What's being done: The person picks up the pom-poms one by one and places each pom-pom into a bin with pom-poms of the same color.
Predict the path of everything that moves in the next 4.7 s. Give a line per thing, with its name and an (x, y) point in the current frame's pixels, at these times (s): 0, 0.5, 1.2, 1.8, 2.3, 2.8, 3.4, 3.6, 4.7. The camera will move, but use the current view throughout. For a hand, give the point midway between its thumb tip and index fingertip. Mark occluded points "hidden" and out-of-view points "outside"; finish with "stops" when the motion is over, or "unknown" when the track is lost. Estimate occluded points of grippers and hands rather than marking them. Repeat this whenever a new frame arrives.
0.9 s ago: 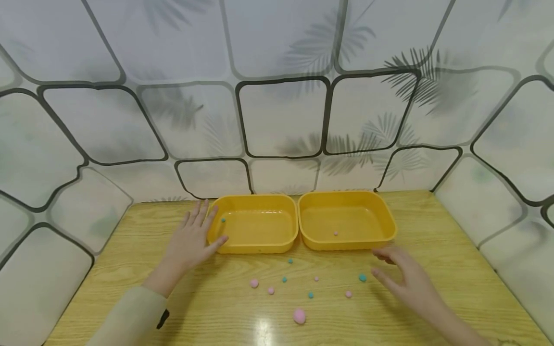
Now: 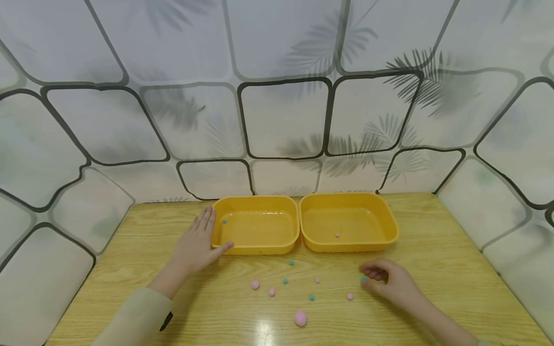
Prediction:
larger teal pom-pom: (364, 280) (363, 279) (355, 265) (335, 242) (313, 231) (293, 219) (279, 209) (275, 209) (272, 230)
right hand: (359, 275) (358, 280) (352, 265) (332, 242) (310, 231) (290, 220) (277, 210) (273, 209) (272, 212)

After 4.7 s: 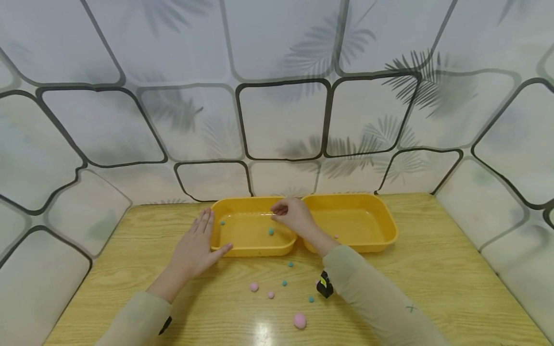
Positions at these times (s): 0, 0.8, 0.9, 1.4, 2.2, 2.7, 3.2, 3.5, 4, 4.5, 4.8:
right hand: (271, 214) (276, 214) (279, 217) (294, 238) (309, 276) (312, 291) (312, 297) stops

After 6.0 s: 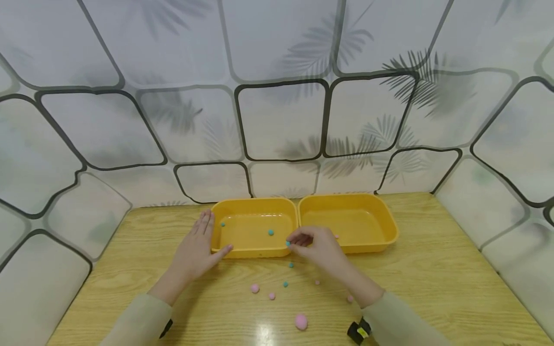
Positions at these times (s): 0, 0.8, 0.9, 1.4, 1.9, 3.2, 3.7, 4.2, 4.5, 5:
small teal pom-pom: (288, 244) (276, 217) (275, 214) (274, 212) (285, 233) stops
right hand: (288, 246) (277, 217) (276, 214) (275, 211) (275, 210) (290, 220) (295, 239) (296, 256) (294, 263) (293, 266)

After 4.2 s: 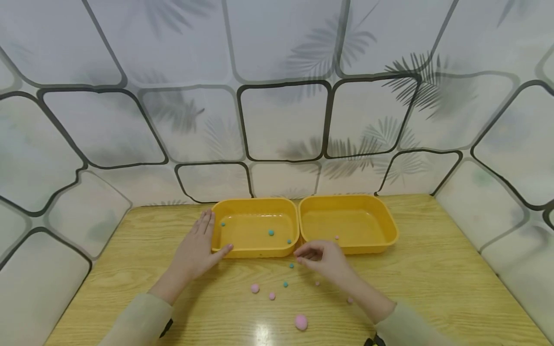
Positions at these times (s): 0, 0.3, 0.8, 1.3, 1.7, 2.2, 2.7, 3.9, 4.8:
small teal pom-pom: (292, 266) (292, 266) (292, 266) (292, 266) (292, 266) (291, 266) (292, 264) (278, 244) (276, 217)
right hand: (296, 257) (294, 264) (293, 267) (292, 266) (291, 266) (290, 267) (290, 266) (277, 246) (276, 220)

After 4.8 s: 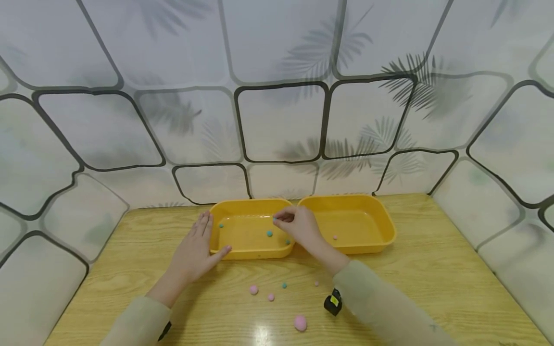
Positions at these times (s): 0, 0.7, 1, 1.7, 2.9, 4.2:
small teal pom-pom: (274, 218) (275, 214) (274, 217) (250, 219) stops
right hand: (274, 221) (274, 215) (275, 214) (276, 214) (283, 254) (283, 281)

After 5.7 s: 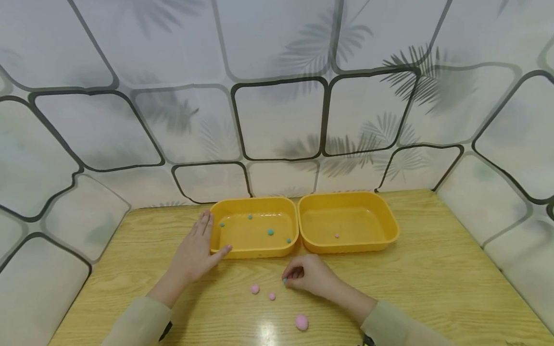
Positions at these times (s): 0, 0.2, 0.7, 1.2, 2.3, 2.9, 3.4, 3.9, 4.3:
small teal pom-pom: (285, 281) (284, 279) (280, 267) (275, 250) (270, 209) (264, 223) stops
right hand: (284, 282) (283, 278) (277, 268) (274, 251) (270, 209) (272, 211) (274, 210) (301, 202) (338, 195)

